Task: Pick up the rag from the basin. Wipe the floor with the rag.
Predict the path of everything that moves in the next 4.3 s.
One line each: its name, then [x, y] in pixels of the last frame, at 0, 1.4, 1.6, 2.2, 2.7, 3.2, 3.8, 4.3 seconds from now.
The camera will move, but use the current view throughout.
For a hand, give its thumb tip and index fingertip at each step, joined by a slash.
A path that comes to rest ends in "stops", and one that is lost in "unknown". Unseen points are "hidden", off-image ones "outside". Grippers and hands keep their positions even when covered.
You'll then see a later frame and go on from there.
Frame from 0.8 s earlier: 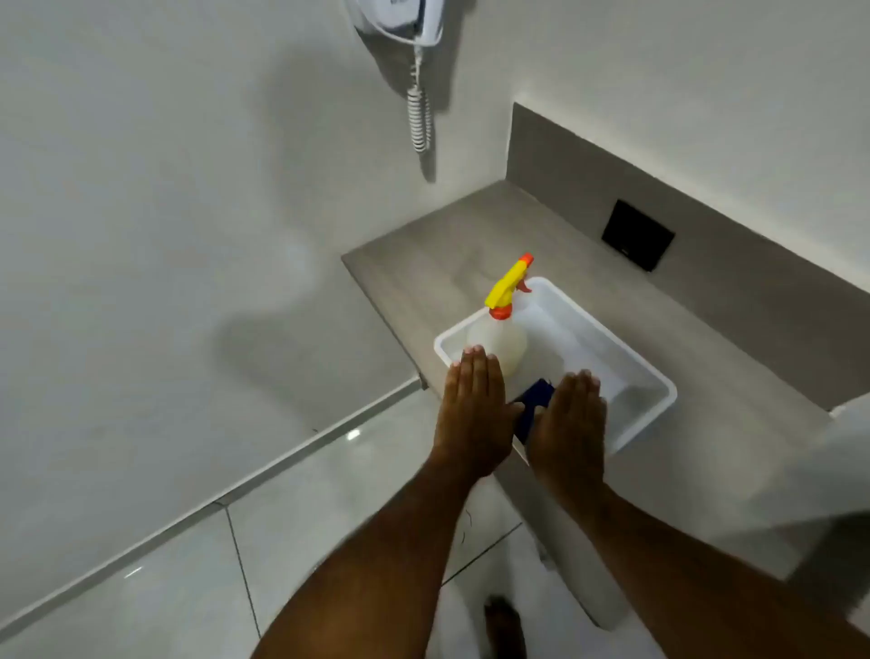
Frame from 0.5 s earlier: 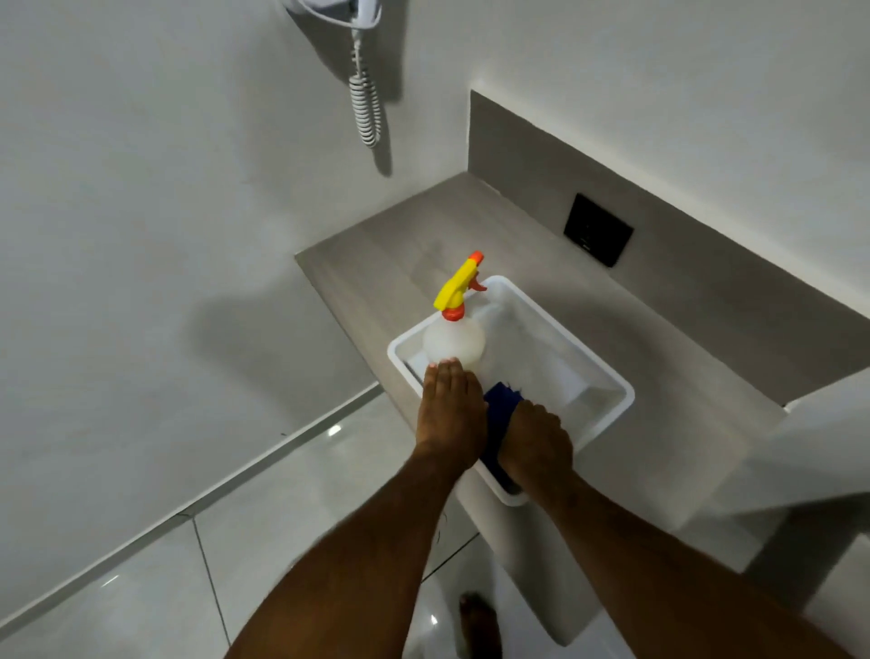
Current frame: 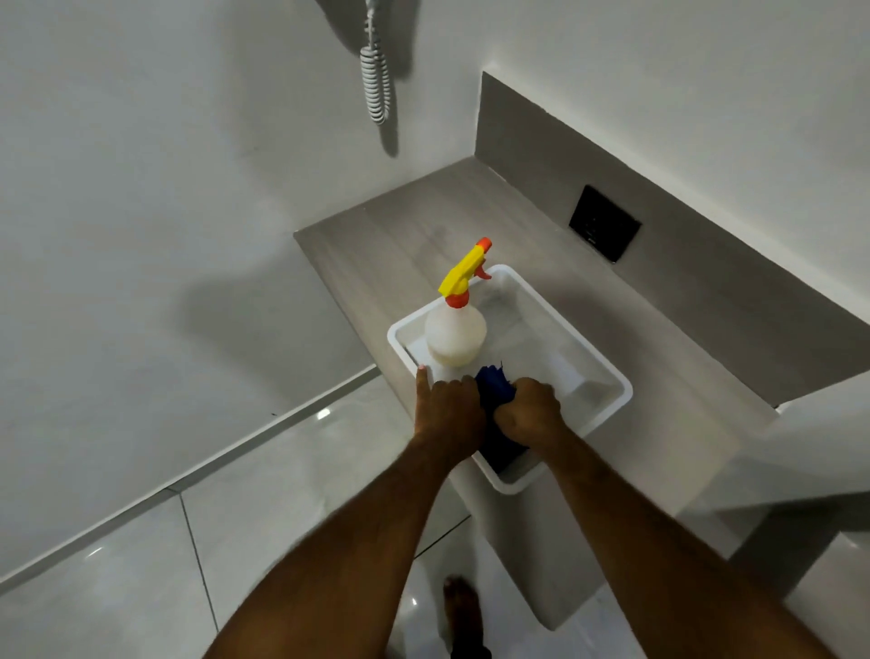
blue rag: [499, 419] [358, 530] [363, 527] [350, 500] [375, 487] [397, 482] [409, 508] [394, 483]
left hand: [484, 404]/[473, 398] [345, 586]/[311, 545] [339, 583]/[299, 538] [339, 578]/[298, 535] [360, 572]/[331, 518] stops
right hand: [498, 416]/[509, 401] [370, 530]/[369, 509] [361, 552]/[364, 525] [368, 513]/[351, 499] [383, 501]/[373, 481] [399, 494]/[399, 470] [402, 533]/[409, 505] [399, 502]/[392, 482]

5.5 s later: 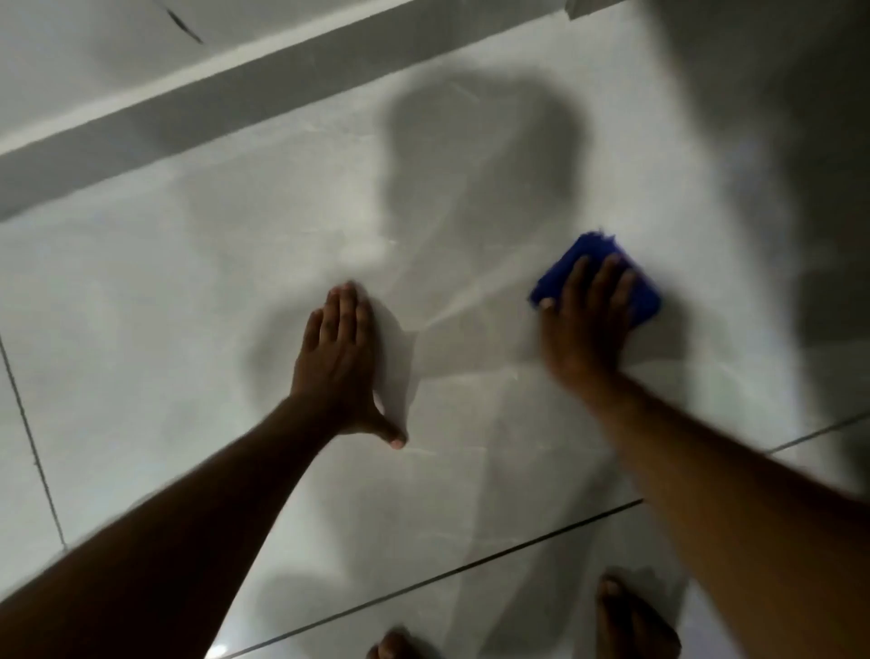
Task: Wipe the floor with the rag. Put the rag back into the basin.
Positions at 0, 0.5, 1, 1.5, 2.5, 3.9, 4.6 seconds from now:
blue rag: [594, 285] [612, 385] [585, 407] [648, 366] [366, 628] hidden hidden
left hand: [411, 445]/[354, 292] [379, 548]/[313, 410] [378, 552]/[310, 411] [379, 551]/[309, 408] outside unknown
right hand: [546, 304]/[582, 264] [567, 399]/[609, 364] [535, 430]/[577, 387] [602, 378]/[643, 340] [404, 648]/[386, 595] unknown

